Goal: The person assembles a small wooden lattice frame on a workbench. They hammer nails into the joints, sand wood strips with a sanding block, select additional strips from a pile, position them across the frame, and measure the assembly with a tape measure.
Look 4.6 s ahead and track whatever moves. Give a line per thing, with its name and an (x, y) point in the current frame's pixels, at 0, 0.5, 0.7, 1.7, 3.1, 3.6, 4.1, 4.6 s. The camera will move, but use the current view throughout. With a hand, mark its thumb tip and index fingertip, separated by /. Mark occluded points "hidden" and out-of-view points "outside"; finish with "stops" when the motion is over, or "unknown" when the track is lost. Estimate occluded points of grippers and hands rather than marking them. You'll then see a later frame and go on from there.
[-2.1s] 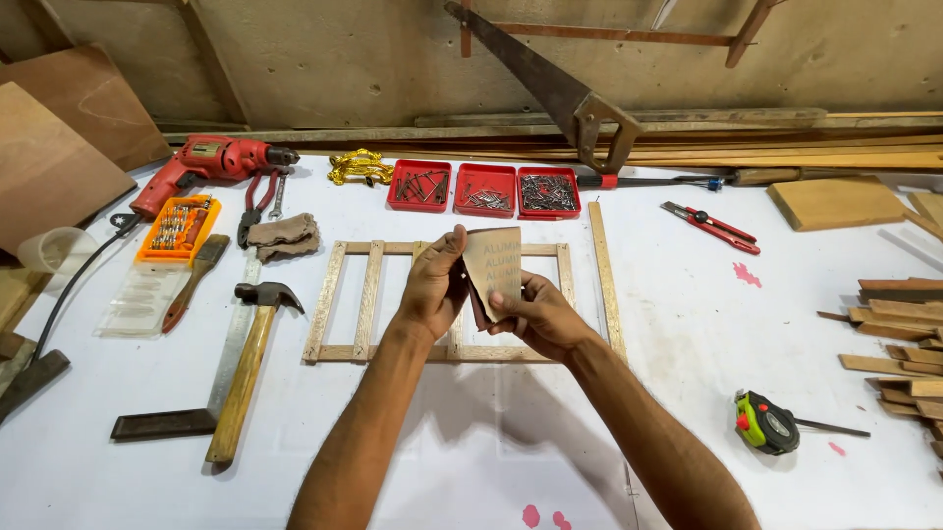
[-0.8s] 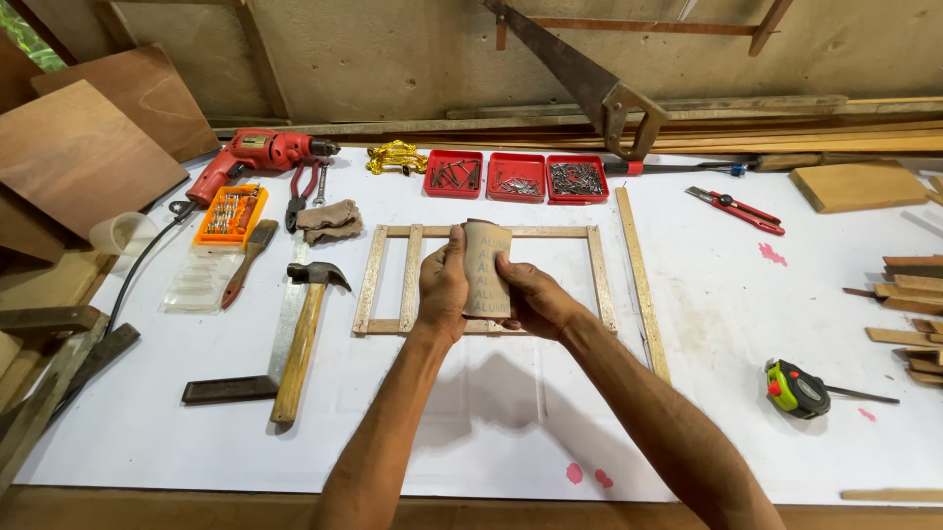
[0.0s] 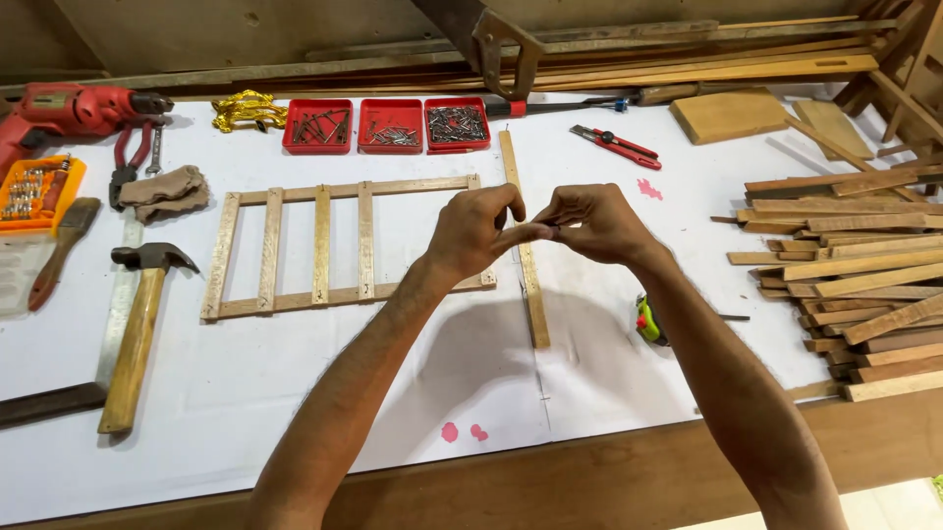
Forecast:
folded maroon sandpaper: (533, 231) (531, 258) (524, 251) (525, 243) (527, 246) (519, 194) (530, 261) (525, 212)
left hand: (549, 239)/(512, 222) (505, 263)/(521, 243) (502, 258)/(507, 241) (507, 256)/(513, 229) (509, 258)/(517, 231) (505, 201)/(511, 180) (515, 272)/(521, 241) (509, 227)/(514, 198)
right hand: (539, 231)/(546, 225) (546, 263)/(533, 239) (542, 262)/(529, 229) (556, 254)/(529, 224) (542, 261)/(530, 228) (536, 206)/(522, 178) (568, 265)/(533, 241) (541, 221)/(526, 193)

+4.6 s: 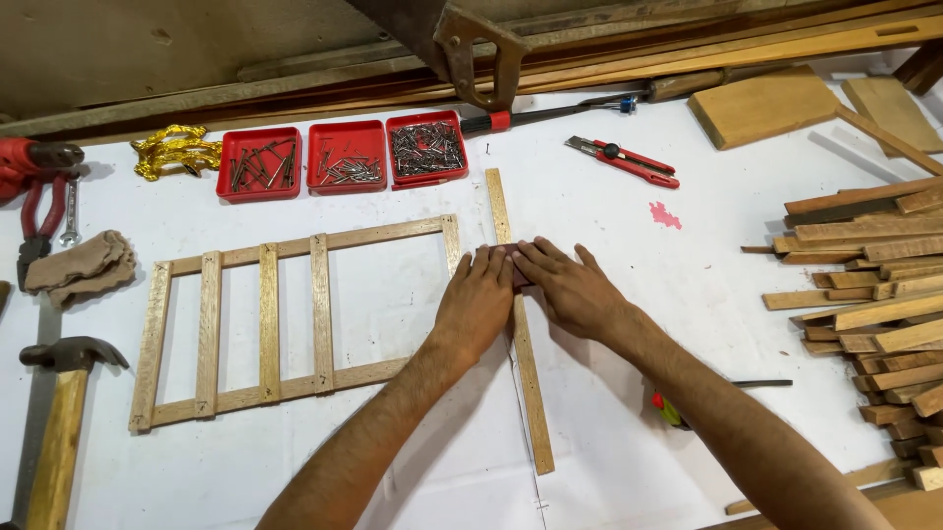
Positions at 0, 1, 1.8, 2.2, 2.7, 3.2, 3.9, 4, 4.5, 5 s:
folded maroon sandpaper: (517, 266) (679, 302) (708, 320) (708, 320) (708, 320) (708, 320) (697, 320) (698, 326) (656, 294) (549, 307)
left hand: (496, 295)/(502, 259) (674, 331)/(676, 316) (564, 321)/(562, 284) (515, 344)/(502, 286) (517, 311)/(497, 254) (522, 310)/(502, 253) (679, 353)/(668, 292) (683, 358)/(682, 297) (635, 299)/(638, 294) (505, 332)/(510, 339)
right hand: (534, 290)/(515, 254) (737, 335)/(706, 309) (606, 315)/(602, 287) (521, 328)/(516, 282) (516, 295)/(510, 257) (522, 293)/(516, 253) (724, 359)/(718, 323) (724, 363)/(720, 330) (681, 318)/(684, 282) (570, 323)/(557, 306)

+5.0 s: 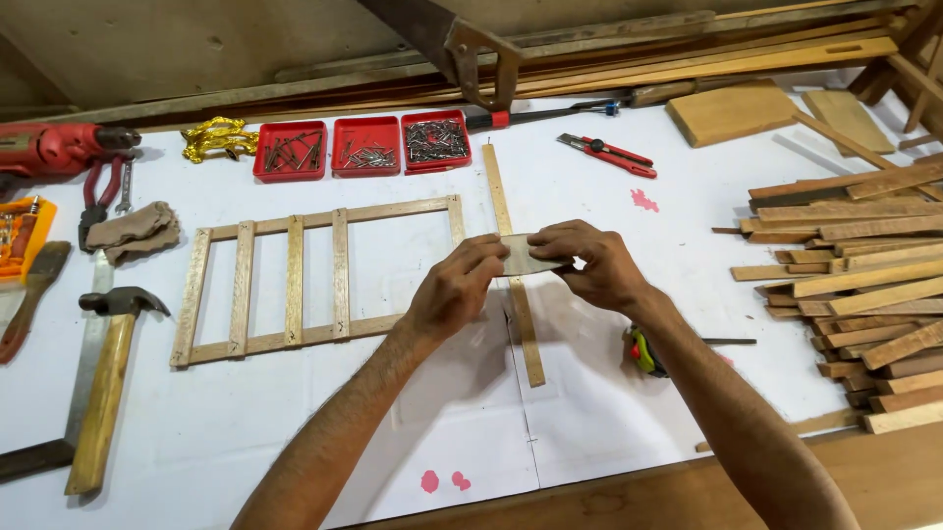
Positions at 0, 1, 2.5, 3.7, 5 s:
folded maroon sandpaper: (530, 255) (502, 268) (501, 232) (497, 228) (516, 212)
left hand: (490, 268)/(495, 270) (481, 284)/(489, 255) (481, 245)/(487, 219) (476, 239)/(486, 216) (491, 221)/(504, 207)
right hand: (548, 265)/(535, 248) (509, 281)/(502, 251) (508, 241)/(500, 219) (513, 235)/(496, 212) (536, 215)/(519, 198)

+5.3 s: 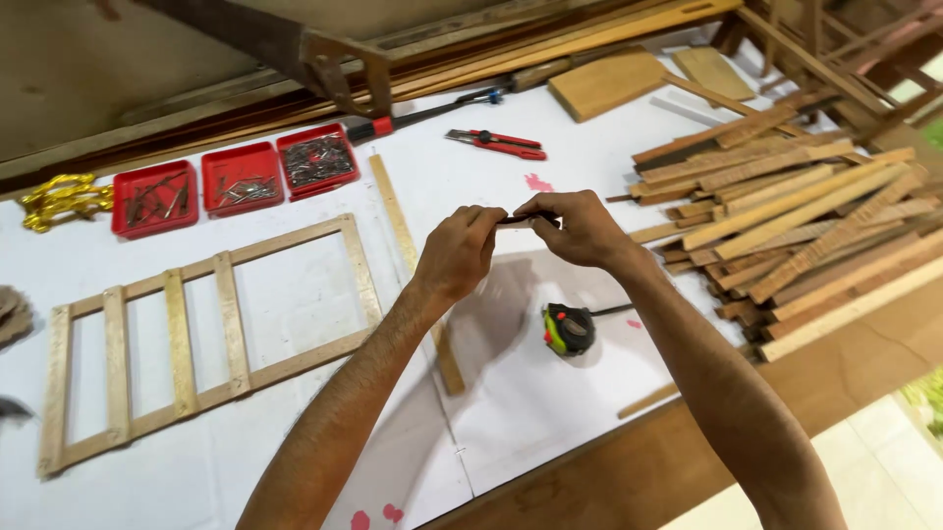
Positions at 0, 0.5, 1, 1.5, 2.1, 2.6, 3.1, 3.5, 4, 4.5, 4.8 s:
folded maroon sandpaper: (520, 219) (564, 236) stops
left hand: (493, 227)/(500, 215) (541, 263)/(549, 251) (457, 258)/(457, 224) (284, 365)/(266, 336) (268, 402)/(259, 378) (237, 259)/(227, 248) (195, 220)/(202, 205) (198, 225)/(203, 212) (200, 219)/(203, 203) (218, 215)/(223, 207) (216, 230)/(210, 215)
right hand: (535, 222)/(518, 212) (587, 262)/(576, 245) (512, 245)/(512, 227) (330, 354)/(322, 330) (326, 375)/(318, 360) (289, 230)/(293, 219) (278, 203)/(270, 198) (273, 198)/(267, 198) (288, 194)/(276, 182) (316, 191)/(311, 177) (300, 204)/(294, 180)

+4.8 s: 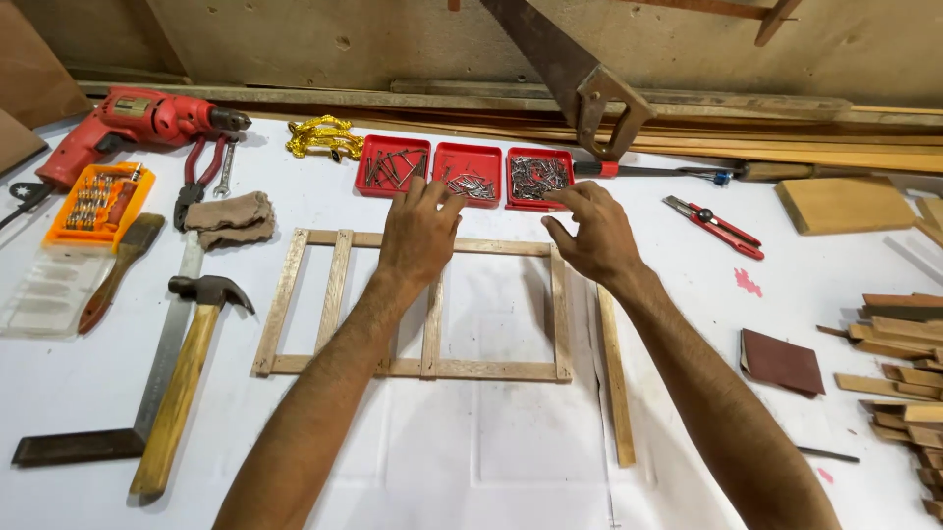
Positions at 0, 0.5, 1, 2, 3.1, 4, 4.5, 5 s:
short wooden slat: hidden hidden hidden hidden outside outside outside (666, 290)
left hand: (458, 219)/(459, 204) (434, 357)/(428, 343) (432, 351)/(435, 334) (827, 368)/(842, 345) outside outside (894, 325)/(880, 310) (599, 253)/(605, 252)
right hand: (544, 225)/(547, 201) (505, 401)/(488, 371) (509, 400)/(493, 374) outside outside outside outside (726, 330)/(715, 302)

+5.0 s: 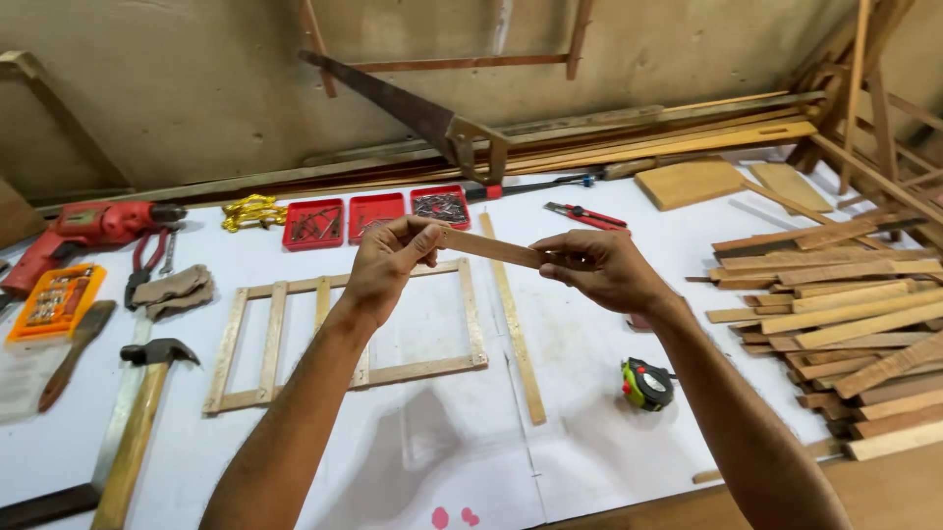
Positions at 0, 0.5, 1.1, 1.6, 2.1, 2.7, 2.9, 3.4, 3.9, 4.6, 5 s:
short wooden slat: (494, 249) (357, 252) (365, 273) (356, 277) (388, 287) (385, 301) (380, 297) (380, 297) (383, 301) (396, 306) (396, 306)
left hand: (434, 229)/(446, 231) (310, 222)/(338, 216) (363, 231)/(358, 211) (340, 221)/(344, 195) (387, 255)/(371, 224) (393, 317)/(394, 294) (396, 322)/(395, 295) (401, 331)/(401, 301) (405, 333)/(404, 302) (399, 322)/(399, 301) (495, 306)/(493, 293)
right hand: (543, 270)/(534, 252) (431, 265)/(423, 267) (423, 282)/(407, 297) (416, 279)/(412, 293) (416, 285)/(419, 285) (413, 314)/(420, 316) (411, 313)/(419, 312) (411, 313)/(418, 313) (415, 315)/(422, 315) (415, 315)/(426, 318) (524, 308)/(533, 300)

